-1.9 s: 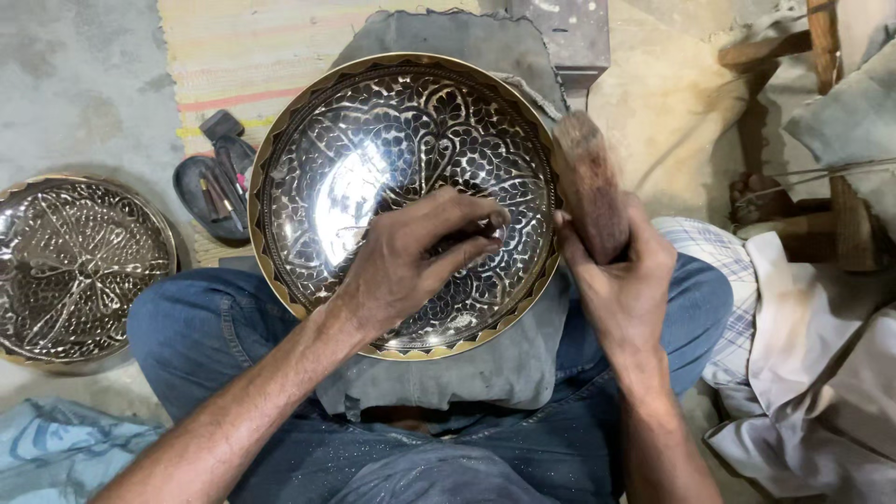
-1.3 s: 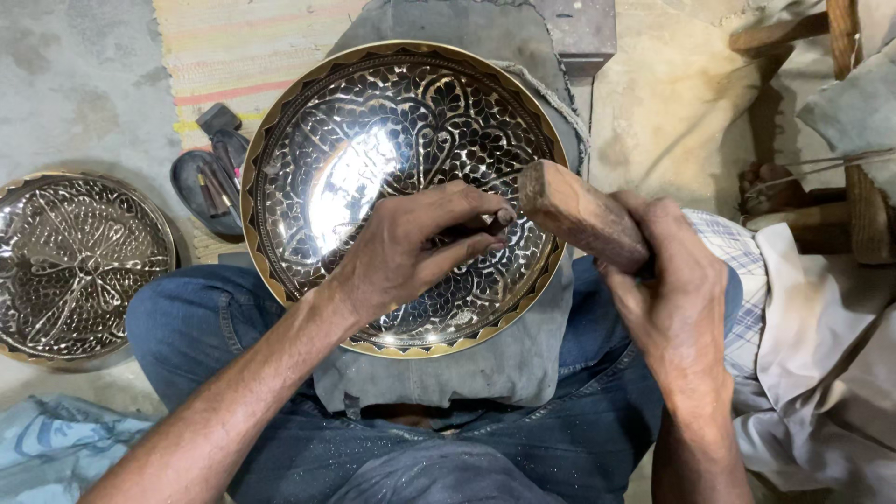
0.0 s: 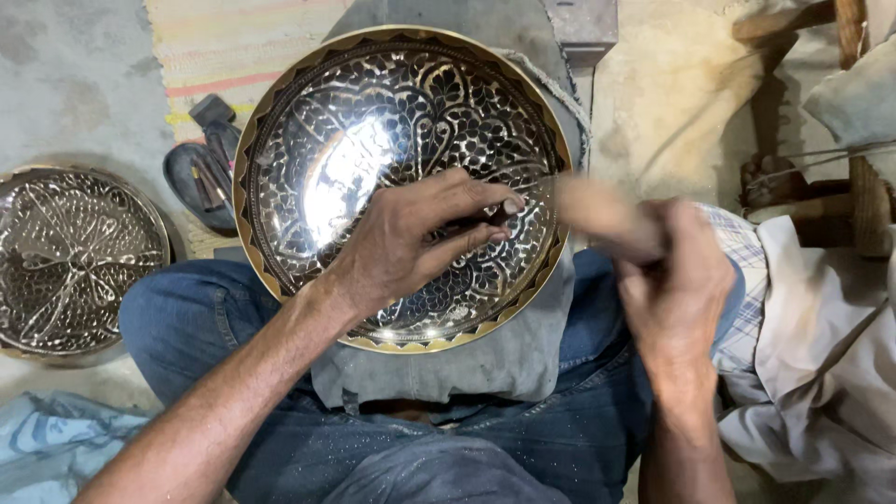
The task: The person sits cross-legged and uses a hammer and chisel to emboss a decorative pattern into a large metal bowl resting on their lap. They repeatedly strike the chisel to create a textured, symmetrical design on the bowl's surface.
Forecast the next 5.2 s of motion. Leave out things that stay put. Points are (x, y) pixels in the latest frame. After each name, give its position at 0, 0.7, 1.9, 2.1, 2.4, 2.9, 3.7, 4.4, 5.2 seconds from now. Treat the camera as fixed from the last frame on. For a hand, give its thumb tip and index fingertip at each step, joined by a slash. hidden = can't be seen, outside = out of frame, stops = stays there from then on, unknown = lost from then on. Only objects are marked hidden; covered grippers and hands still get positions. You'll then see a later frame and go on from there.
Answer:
wooden block mallet: (612, 221) (538, 202) (451, 218) (443, 214) (439, 218) (430, 227) (429, 234) (458, 236) (448, 245)
small metal chisel: (503, 211) (455, 183) (403, 220) (395, 214) (388, 216) (386, 223) (387, 228) (396, 236) (400, 238)
left hand: (493, 243)/(509, 207) (449, 203)/(464, 176) (401, 241)/(410, 219) (393, 233)/(400, 212) (388, 232)/(393, 213) (385, 239)/(389, 222) (385, 242)/(392, 225) (392, 250)/(400, 232) (396, 252)/(404, 234)
right hand: (613, 248)/(638, 216) (538, 216)/(560, 195) (456, 238)/(467, 218) (448, 233)/(457, 209) (454, 234)/(459, 217) (441, 244)/(445, 229) (441, 249)/(444, 236) (446, 258)/(455, 246) (448, 260)/(453, 248)

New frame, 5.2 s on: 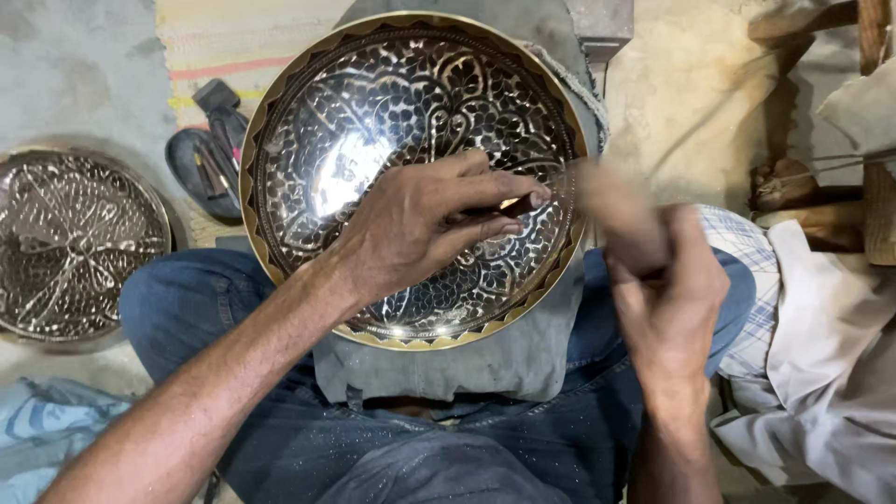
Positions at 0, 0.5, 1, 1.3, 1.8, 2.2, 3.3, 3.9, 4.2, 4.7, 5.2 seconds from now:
large engraved black and brass bowl: (413, 181) (413, 181) (403, 173) (395, 189) (395, 191) (403, 201) stops
wooden block mallet: (623, 218) (616, 221) (612, 149) (553, 229) (521, 227) (486, 246) (478, 247) (476, 261) (505, 248) (470, 268) (516, 267)
small metal chisel: (522, 204) (522, 199) (332, 242) (286, 235) (331, 255) (391, 244) (399, 246) (394, 252) (396, 252) (388, 264) (405, 264)
left hand: (510, 237)/(531, 194) (507, 233)/(531, 192) (368, 244)/(346, 204) (314, 244)/(293, 207) (352, 264)/(343, 236) (391, 266)/(390, 238) (401, 264)/(403, 233) (392, 271)/(395, 236) (391, 271)/(394, 240) (396, 277)/(400, 248) (398, 285)/(405, 255)
right hand: (615, 252)/(642, 225) (609, 252)/(638, 231) (564, 189)/(585, 166) (510, 266)/(542, 224) (489, 264)/(514, 226) (511, 301)/(524, 241) (521, 281)/(524, 241) (509, 286)/(519, 255) (508, 286)/(526, 257) (506, 292)/(514, 266) (509, 290)/(518, 264)

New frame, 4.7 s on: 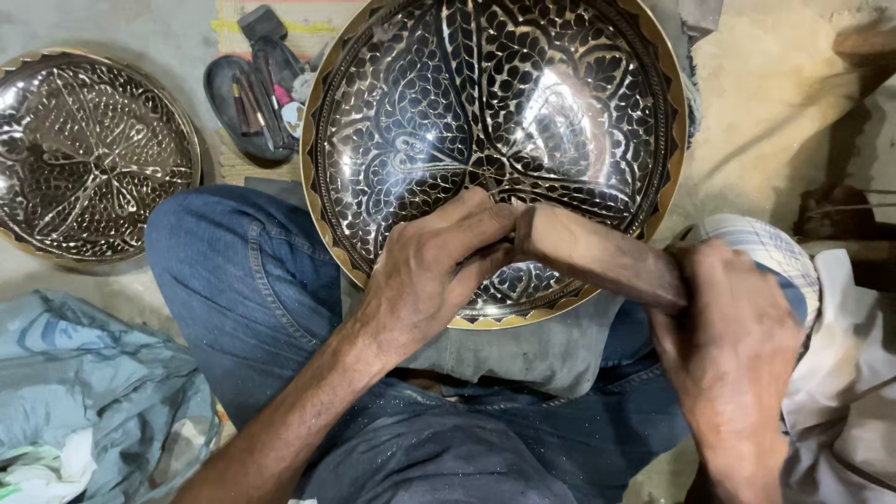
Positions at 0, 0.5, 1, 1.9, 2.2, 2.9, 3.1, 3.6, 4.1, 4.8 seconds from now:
wooden block mallet: (603, 258) (677, 268) (656, 274) (596, 286) (647, 301) (612, 319) (601, 325) (614, 318) (597, 304) (608, 307)
small metal chisel: (510, 238) (529, 241) (530, 250) (513, 271) (524, 275) (518, 293) (508, 308) (476, 298) (485, 302) (487, 298)
left hand: (517, 257)/(531, 218) (514, 267)/(532, 228) (511, 271)/(528, 239) (507, 289)/(527, 253) (503, 300)/(528, 260) (497, 316)/(524, 281) (501, 322)/(530, 288) (488, 318)/(491, 278) (488, 323)/(490, 288) (489, 314)/(491, 279)
right hand: (650, 298)/(682, 267) (655, 295)/(687, 265) (638, 301)/(683, 267) (644, 335)/(676, 302) (644, 343)/(668, 311) (635, 361)/(663, 331) (643, 370)/(670, 339) (643, 361)/(673, 325) (663, 358)/(684, 312) (682, 348)/(710, 313)

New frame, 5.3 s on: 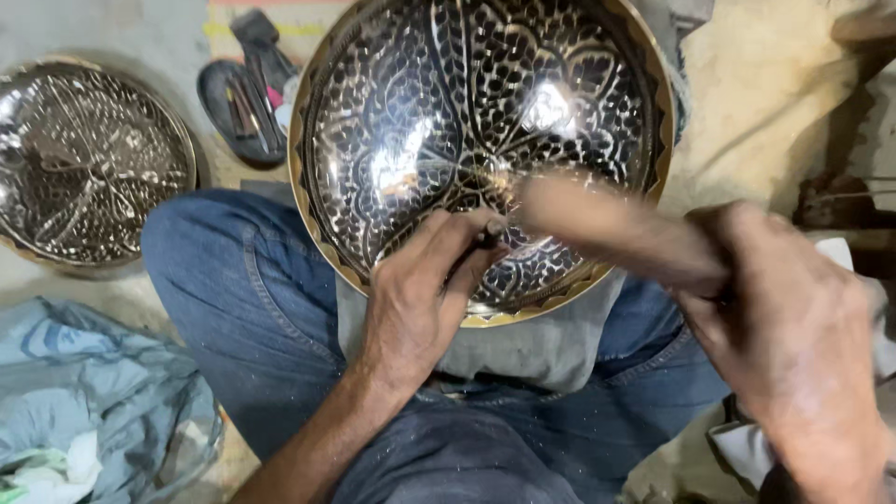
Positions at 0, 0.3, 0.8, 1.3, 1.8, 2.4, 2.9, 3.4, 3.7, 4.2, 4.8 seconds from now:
large engraved black and brass bowl: (480, 146) (480, 146) (480, 146) (480, 146) (480, 146) (480, 146) (480, 146) (488, 157) (490, 160) (499, 181) (499, 181)
wooden block mallet: (623, 235) (620, 228) (616, 233) (599, 249) (605, 260) (611, 273) (592, 257) (683, 227) (678, 224) (632, 283) (651, 292)
small metal chisel: (489, 234) (491, 232) (491, 235) (490, 239) (491, 248) (478, 243) (483, 253) (540, 258) (566, 246) (553, 260) (562, 264)
left hand: (487, 257)/(490, 219) (486, 254)/(488, 213) (486, 258)/(490, 216) (493, 263)/(494, 219) (488, 265)/(498, 220) (484, 267)/(486, 224) (489, 271)/(495, 229) (530, 285)/(550, 244) (557, 274)/(577, 237) (548, 287)/(568, 253) (550, 293)/(572, 253)
right hand: (674, 289)/(707, 241) (668, 287)/(707, 244) (672, 289)/(716, 240) (669, 296)/(703, 246) (665, 308)/(696, 254) (666, 326)/(702, 280) (663, 314)/(684, 248) (636, 269)/(677, 242) (646, 271)/(685, 247) (660, 329)/(682, 276) (669, 335)/(698, 290)

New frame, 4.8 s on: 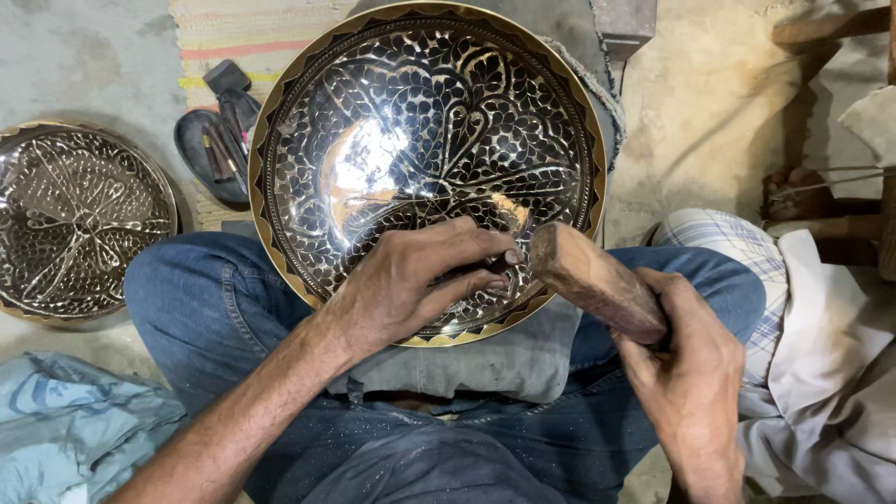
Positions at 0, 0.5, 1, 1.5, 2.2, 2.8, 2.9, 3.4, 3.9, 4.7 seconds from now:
large engraved black and brass bowl: (427, 174) (427, 174) (427, 174) (427, 174) (427, 174) (427, 174) (427, 174) (441, 187) stops
wooden block mallet: (599, 283) (602, 288) (655, 298) (584, 289) (576, 296) (617, 299) (611, 300) (619, 252) (566, 266) (546, 244)
small metal chisel: (503, 260) (504, 267) (511, 264) (504, 269) (499, 277) (515, 281) (516, 279) (456, 266) (453, 273) (439, 274)
left hand: (494, 292)/(511, 249) (493, 294)/(510, 252) (503, 296)/(519, 253) (500, 297)/(518, 259) (501, 299)/(528, 264) (499, 309)/(527, 277) (498, 307)/(527, 275) (470, 289)/(471, 251) (453, 297)/(447, 262) (450, 290)/(439, 256)
right hand: (622, 325)/(643, 276) (622, 328)/(650, 287) (627, 314)/(659, 289) (620, 333)/(642, 297) (622, 340)/(639, 296) (620, 327)/(652, 299) (616, 331)/(643, 298) (574, 302)/(596, 275) (603, 334)/(624, 270) (625, 291)/(642, 240)

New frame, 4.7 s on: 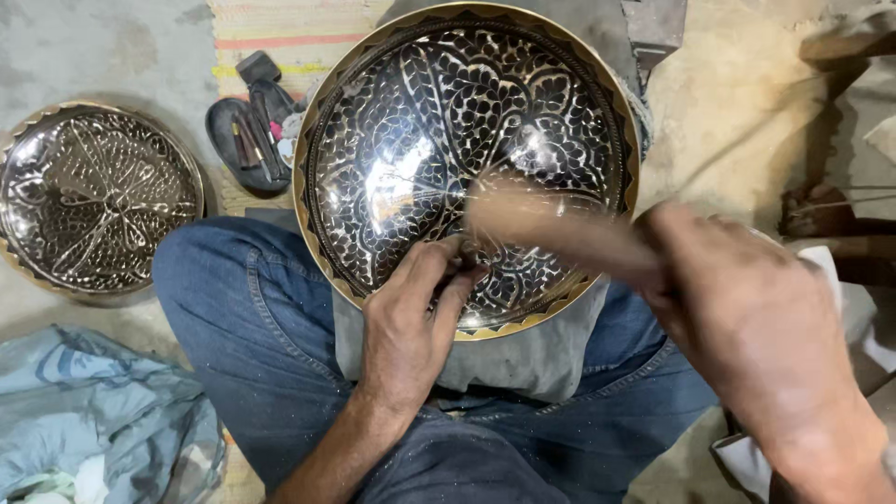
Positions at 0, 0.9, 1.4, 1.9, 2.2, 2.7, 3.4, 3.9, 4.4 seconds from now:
wooden block mallet: (570, 235) (574, 224) (589, 219) (667, 190) (598, 224) (578, 260) (583, 262) (597, 260) (585, 277)
small metal chisel: (459, 260) (467, 247) (471, 248) (477, 245) (477, 246) (472, 257) (486, 255) (489, 255) (486, 264)
left hand: (469, 277)/(460, 243) (470, 273)/(467, 238) (474, 273)/(467, 235) (481, 267)/(474, 233) (478, 271)/(473, 231) (475, 270)/(476, 228) (481, 275)/(487, 231) (484, 280)/(488, 237) (487, 280)/(493, 234)
right hand: (647, 286)/(668, 233) (642, 277)/(674, 230) (650, 287)/(665, 234) (658, 272)/(691, 223) (654, 290)/(679, 232) (658, 295)/(676, 249) (649, 309)/(678, 264) (650, 316)/(674, 275) (658, 318)/(681, 265)

